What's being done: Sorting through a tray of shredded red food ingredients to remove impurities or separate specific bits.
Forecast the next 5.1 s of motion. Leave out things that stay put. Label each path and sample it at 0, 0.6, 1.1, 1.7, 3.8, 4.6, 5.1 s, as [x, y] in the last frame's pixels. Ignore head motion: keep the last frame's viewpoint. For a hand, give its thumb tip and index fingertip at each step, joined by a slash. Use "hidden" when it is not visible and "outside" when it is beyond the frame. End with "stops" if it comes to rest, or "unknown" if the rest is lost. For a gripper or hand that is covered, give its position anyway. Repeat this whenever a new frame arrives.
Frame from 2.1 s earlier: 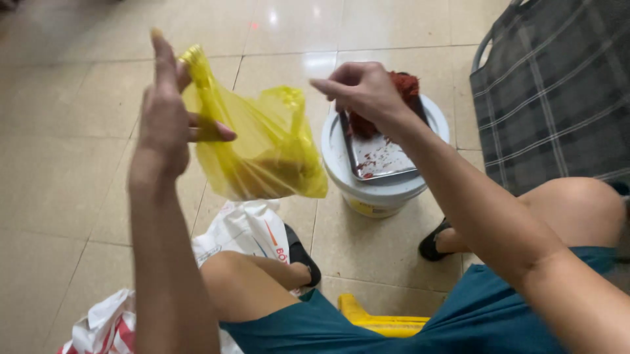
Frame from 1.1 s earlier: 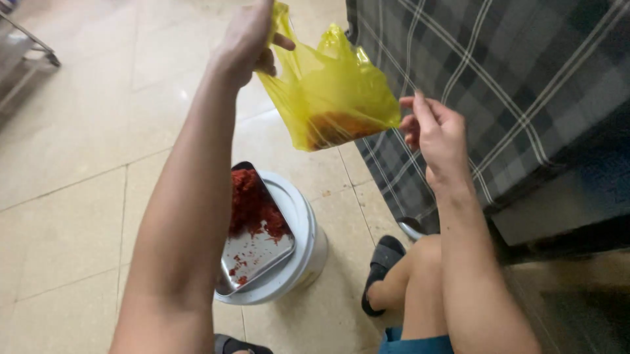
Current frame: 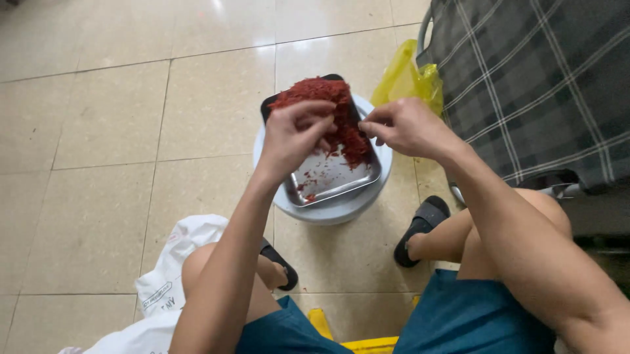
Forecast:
yellow plastic bag: [409, 83] [409, 83] [409, 83] [376, 81] outside hidden hidden
left hand: [329, 119]/[333, 104] [278, 178]/[272, 183] [305, 158]/[304, 165] [316, 150]/[314, 138] [302, 137]/[300, 135] [311, 150]/[313, 141] [310, 153]/[311, 145]
right hand: [369, 132]/[366, 131] [297, 182]/[286, 171] [391, 81]/[391, 90] [392, 75]/[400, 79] outside [373, 133]/[350, 125] [371, 124]/[360, 110]

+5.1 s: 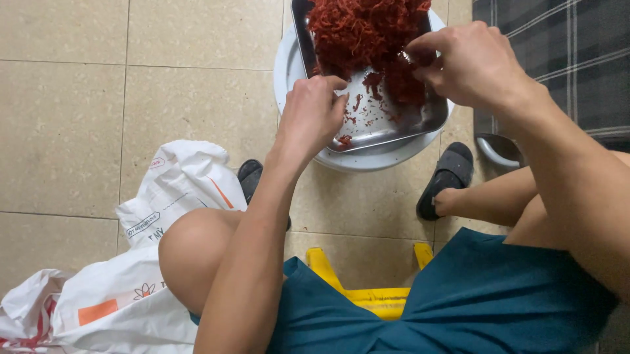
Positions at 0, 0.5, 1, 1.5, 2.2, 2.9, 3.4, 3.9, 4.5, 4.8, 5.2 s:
piece of shredded red food: hidden hidden [375, 78] [361, 96] [366, 74] [365, 77] hidden hidden hidden hidden hidden
piece of shredded red food: hidden hidden hidden hidden hidden hidden hidden [373, 84] [351, 72] [368, 66] [365, 73]
left hand: [341, 99]/[341, 86] [337, 99]/[341, 88] [375, 91]/[372, 73] [353, 81]/[370, 85] [359, 80]/[363, 76] [363, 88]/[366, 83] [360, 112]/[351, 112] [359, 101]/[355, 104] [343, 81]/[346, 78] [360, 73]/[355, 78] [361, 80]/[365, 78]
right hand: [426, 68]/[414, 44] [391, 98]/[392, 97] [389, 71]/[374, 56] [381, 73]/[372, 59] [378, 73]/[364, 50] [379, 78]/[373, 70] [393, 91]/[388, 81] [386, 78]/[385, 72] [390, 65]/[386, 61] [385, 68]/[379, 68] [381, 74]/[379, 72]

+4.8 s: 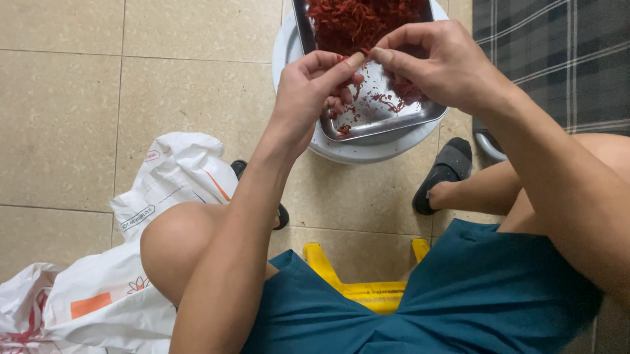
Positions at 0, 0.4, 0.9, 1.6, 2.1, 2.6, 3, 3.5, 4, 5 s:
piece of shredded red food: hidden hidden hidden hidden hidden [358, 79] [356, 68] [349, 71] [357, 63] [356, 66]
left hand: [355, 63]/[350, 68] [355, 71]/[359, 69] [355, 65]/[360, 61] [355, 71]/[358, 68] [352, 103]/[343, 103] [341, 98]/[344, 105] [353, 80]/[359, 78] [344, 79]/[352, 83] [352, 76]/[361, 78] [354, 78]/[358, 74]
right hand: [380, 60]/[374, 60] [376, 66]/[374, 64] [376, 62]/[373, 59] [374, 60]/[372, 58] [382, 86]/[371, 77] [372, 85]/[369, 82] [368, 76]/[366, 71] [392, 42]/[390, 36] [368, 61]/[365, 57] [368, 69]/[364, 65]

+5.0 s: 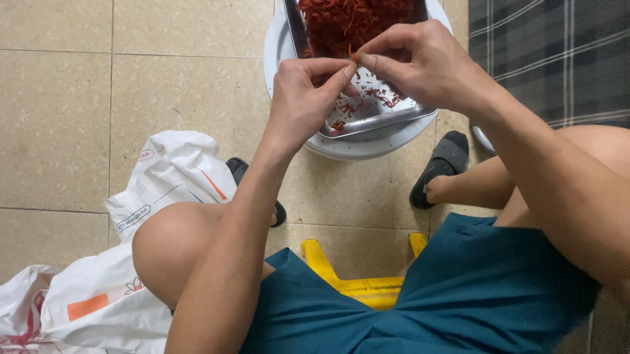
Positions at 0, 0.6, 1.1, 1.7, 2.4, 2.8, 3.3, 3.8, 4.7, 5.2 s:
left hand: [352, 70]/[357, 66] [344, 67]/[351, 64] [340, 63]/[350, 61] [350, 68]/[358, 64] [348, 71]/[356, 66] [347, 74]/[358, 79] [344, 69]/[353, 67] [348, 73]/[357, 75] [346, 74]/[355, 68] [352, 74]/[359, 72]
right hand: [367, 61]/[363, 57] [369, 55]/[370, 48] [369, 63]/[369, 59] [366, 64]/[367, 64] [364, 63]/[358, 57] [362, 66]/[356, 62] [360, 61]/[357, 59] [361, 60]/[363, 59] [376, 47]/[376, 46] [367, 60]/[365, 61]

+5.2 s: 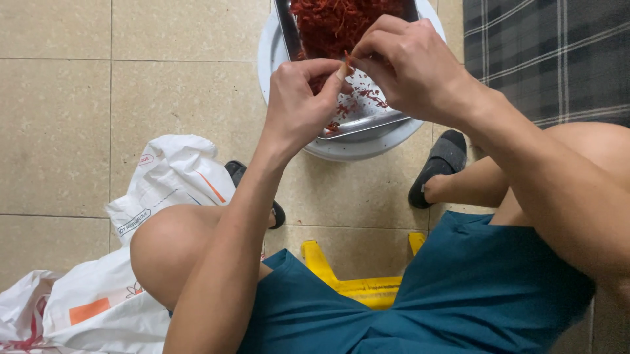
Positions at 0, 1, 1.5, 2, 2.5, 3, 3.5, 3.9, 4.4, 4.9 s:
piece of shredded red food: hidden hidden hidden hidden [351, 77] [355, 63] [353, 53] [343, 57] stops
left hand: [346, 72]/[353, 71] [334, 82]/[334, 96] [337, 98]/[333, 96] [333, 73]/[334, 78] [339, 88]/[344, 82] [348, 68]/[354, 69] [353, 69]/[349, 60] [344, 75]/[342, 67] [345, 74]/[345, 70] [342, 67]/[338, 65]
right hand: [361, 59]/[359, 59] [372, 73]/[369, 70] [367, 104]/[359, 102] [359, 99]/[350, 89] [362, 91]/[358, 78] [368, 75]/[364, 65] [366, 64]/[365, 56] [375, 47]/[373, 41] [363, 67]/[360, 60] [385, 45]/[380, 34]

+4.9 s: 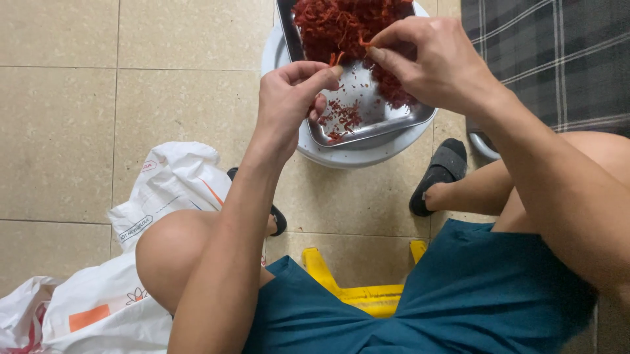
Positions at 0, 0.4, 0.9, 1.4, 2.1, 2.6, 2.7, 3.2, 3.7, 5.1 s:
left hand: [337, 75]/[333, 73] [340, 78]/[345, 75] [328, 75]/[325, 69] [334, 72]/[344, 68] [344, 75]/[345, 66] [343, 75]/[345, 71] [342, 77]/[346, 74] [334, 74]/[336, 70] [340, 74]/[342, 69] [330, 71]/[332, 65]
right hand: [379, 54]/[374, 43] [355, 62]/[351, 53] [362, 73]/[361, 66] [358, 76]/[357, 67] [358, 80]/[360, 75] [359, 72]/[352, 64] [359, 71]/[351, 65] [377, 38]/[382, 38] [358, 66]/[353, 57] [364, 51]/[368, 49]

